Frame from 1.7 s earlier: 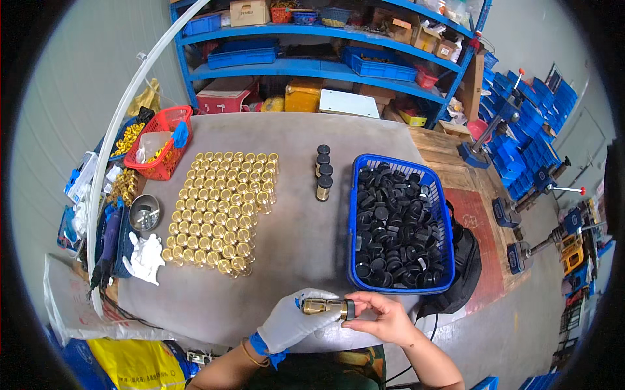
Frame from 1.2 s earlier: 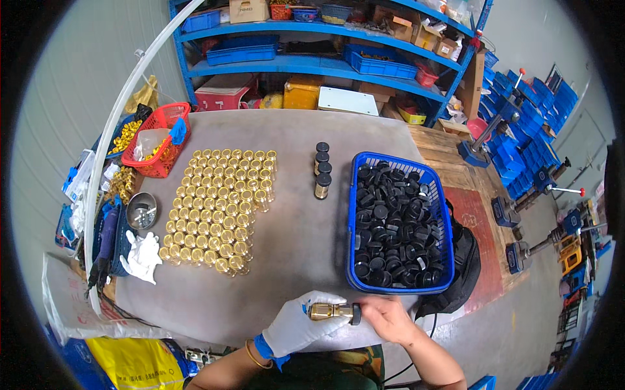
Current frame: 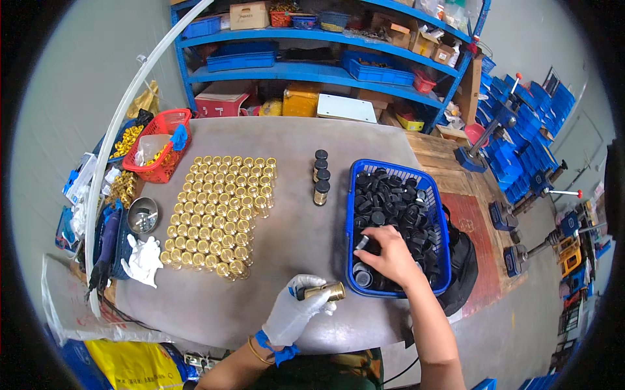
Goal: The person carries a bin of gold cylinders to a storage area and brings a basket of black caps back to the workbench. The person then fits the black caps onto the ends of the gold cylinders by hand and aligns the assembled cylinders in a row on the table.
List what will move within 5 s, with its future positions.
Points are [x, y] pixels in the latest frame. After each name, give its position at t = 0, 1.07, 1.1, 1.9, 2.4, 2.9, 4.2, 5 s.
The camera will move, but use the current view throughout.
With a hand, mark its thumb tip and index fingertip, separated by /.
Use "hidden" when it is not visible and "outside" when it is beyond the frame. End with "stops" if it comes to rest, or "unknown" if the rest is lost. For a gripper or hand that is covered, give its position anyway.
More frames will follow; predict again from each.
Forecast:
gold cylinder: [325, 292] [331, 301] [331, 303] [337, 300] [322, 208] stops
gold cylinder: [261, 205] [261, 205] [261, 205] [261, 205] [261, 205] hidden [323, 311] [331, 302]
black cap: [302, 293] [310, 303] [310, 304] [315, 303] hidden hidden hidden hidden
black cap: [363, 244] [355, 299] [355, 301] [360, 299] [324, 201] stops
black cap: hidden hidden hidden hidden hidden [373, 221] [347, 316] [342, 298]
left hand: [326, 294]/[321, 284] [339, 305]/[331, 292] [339, 305]/[331, 291] [344, 312]/[337, 287] [329, 212]/[312, 179] [274, 224]/[270, 188] [334, 313]/[331, 312] [350, 309]/[344, 281]
right hand: [359, 253]/[366, 232] [352, 317]/[352, 290] [351, 317]/[351, 290] [353, 288]/[355, 298] [362, 243]/[367, 235] [362, 233]/[376, 214] [346, 328]/[348, 306] [389, 255]/[394, 246]

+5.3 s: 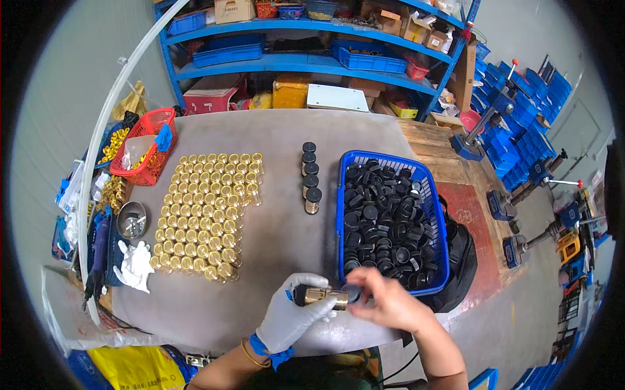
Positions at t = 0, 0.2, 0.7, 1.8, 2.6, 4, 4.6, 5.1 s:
gold cylinder: [325, 297] [323, 304] [321, 311] [310, 220] stops
gold cylinder: [253, 193] [253, 193] [253, 193] [253, 193] hidden [323, 316] [330, 322] [344, 312]
black cap: [353, 293] [349, 304] [343, 316] [311, 213] [315, 210] stops
black cap: hidden hidden hidden hidden [391, 244] [345, 320] [358, 324] [367, 308]
left hand: [334, 302]/[324, 285] [334, 307]/[323, 294] [333, 310]/[324, 300] [318, 223]/[297, 184] [268, 208]/[266, 192] [337, 315]/[336, 315] [346, 329]/[344, 323] [359, 324]/[352, 298]
right hand: [350, 309]/[352, 276] [343, 321]/[345, 280] [341, 326]/[342, 302] [388, 232]/[403, 219] [383, 251]/[395, 239] [349, 331]/[346, 315] [354, 339]/[356, 321] [383, 284]/[385, 272]

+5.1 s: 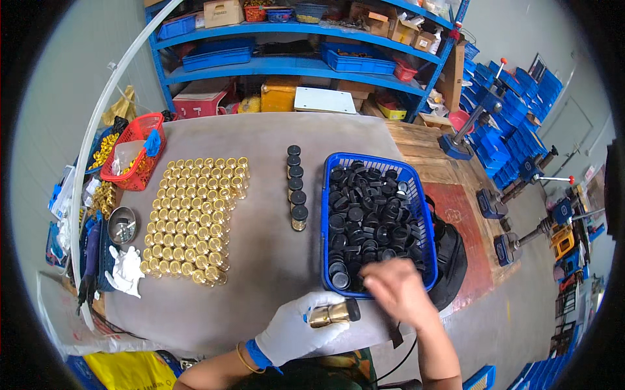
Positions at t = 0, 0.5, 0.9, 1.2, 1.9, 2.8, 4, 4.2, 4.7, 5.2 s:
gold cylinder: [329, 314] [321, 309] [314, 311] [318, 319] [294, 247] [297, 237] stops
gold cylinder: [237, 186] [237, 186] [237, 186] [237, 186] [237, 186] hidden [311, 313] [321, 317] [312, 302] [309, 294]
black cap: [353, 310] [296, 307] [290, 311] [293, 318] hidden hidden hidden hidden hidden hidden
black cap: hidden [343, 302] [337, 316] [343, 319] [289, 243] [298, 227] stops
black cap: hidden hidden hidden hidden hidden [373, 229] [339, 312] [347, 315] [301, 286] [288, 292]
left hand: [345, 326]/[338, 300] [324, 312]/[319, 293] [323, 317]/[314, 303] [330, 323]/[319, 308] [302, 249]/[278, 211] [248, 197]/[248, 184] [325, 318]/[323, 303] [335, 325]/[330, 302] [322, 298]/[309, 270] [314, 291]/[309, 284]
right hand: [369, 286]/[371, 273] [349, 319]/[345, 291] [338, 329]/[336, 301] [336, 325]/[338, 318] [378, 240]/[386, 237] [364, 242]/[379, 222] [333, 310]/[340, 310] [342, 309]/[342, 313] [343, 250]/[349, 235] [337, 302]/[331, 279]

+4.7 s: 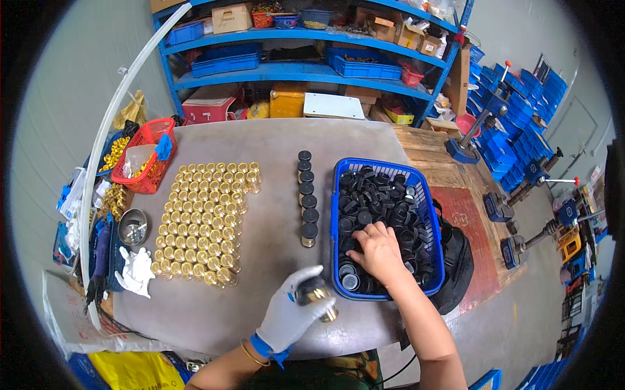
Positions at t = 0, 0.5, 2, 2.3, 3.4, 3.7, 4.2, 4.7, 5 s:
gold cylinder: [322, 302] [319, 295] [317, 311] [318, 312] [322, 321] [325, 325] [310, 255] stops
gold cylinder: [253, 180] [253, 180] [253, 180] [253, 180] [253, 180] [253, 180] [253, 180] [269, 215] [284, 245]
black cap: [311, 287] [298, 293] [295, 304] [296, 310] [300, 316] hidden hidden hidden hidden
black cap: hidden [342, 289] [337, 317] [342, 315] [346, 326] [345, 312] [312, 247] stops
left hand: [332, 298]/[320, 272] [324, 292]/[319, 285] [325, 311]/[317, 302] [329, 315]/[318, 301] [333, 326]/[323, 307] [329, 334]/[331, 313] [320, 261]/[297, 222] [262, 196]/[252, 160] [260, 201]/[259, 182]
right hand: [352, 253]/[358, 238] [346, 302]/[341, 280] [343, 327]/[338, 308] [341, 330]/[343, 302] [342, 335]/[348, 317] [342, 299]/[344, 322] [354, 246]/[356, 239] [343, 241]/[355, 220] [341, 235]/[353, 216]

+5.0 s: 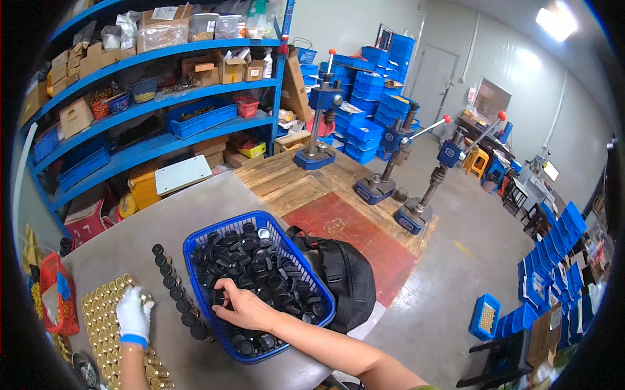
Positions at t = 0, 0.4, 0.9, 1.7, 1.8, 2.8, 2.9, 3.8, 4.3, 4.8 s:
gold cylinder: [176, 342] [211, 368] [230, 385] [240, 386] [240, 386] [226, 383] [228, 383] [231, 387] outside [216, 354]
black cap: [221, 295] [232, 362] [248, 378] [262, 376] [265, 375] [214, 388] [215, 388] [217, 389] outside hidden
black cap: hidden hidden hidden hidden hidden [237, 379] [236, 382] outside [244, 389] [210, 349]
left hand: [149, 306]/[138, 290] [207, 368]/[205, 362] [243, 383]/[237, 375] [258, 389]/[239, 374] [260, 389]/[239, 373] [237, 381]/[224, 375] [239, 382]/[226, 376] [240, 384]/[231, 379] outside/[231, 385] [227, 349]/[190, 327]
right hand: [217, 311]/[217, 288] [240, 377]/[222, 352] [258, 389]/[241, 369] [252, 377]/[257, 369] [251, 372]/[261, 370] [258, 385]/[237, 365] [258, 387]/[238, 367] outside/[236, 377] outside/[255, 379] [235, 315]/[228, 300]

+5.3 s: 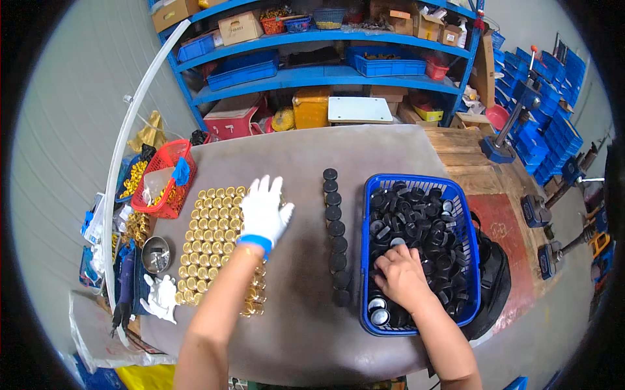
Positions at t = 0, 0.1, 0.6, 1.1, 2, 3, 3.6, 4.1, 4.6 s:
gold cylinder: [278, 193] [278, 193] [320, 286] [338, 340] [344, 351] [337, 346] [340, 355] [342, 358] [340, 362]
black cap: hidden hidden [363, 286] [364, 342] [370, 356] [315, 345] [318, 347] [319, 349] [319, 353]
black cap: hidden hidden hidden hidden hidden [365, 344] [364, 361] [365, 365] [366, 368]
left hand: [289, 205]/[279, 180] [283, 200]/[279, 179] [321, 286]/[316, 281] [351, 344]/[348, 332] [359, 360]/[357, 347] [348, 352]/[339, 335] [353, 354]/[344, 334] [353, 357]/[346, 338] [354, 363]/[346, 343]
right hand: [380, 277]/[381, 268] [380, 273]/[382, 264] [363, 298]/[352, 269] [364, 357]/[363, 329] [364, 361]/[372, 347] [364, 361]/[360, 332] [363, 372]/[358, 351] [367, 377]/[362, 356] [364, 380]/[361, 362]

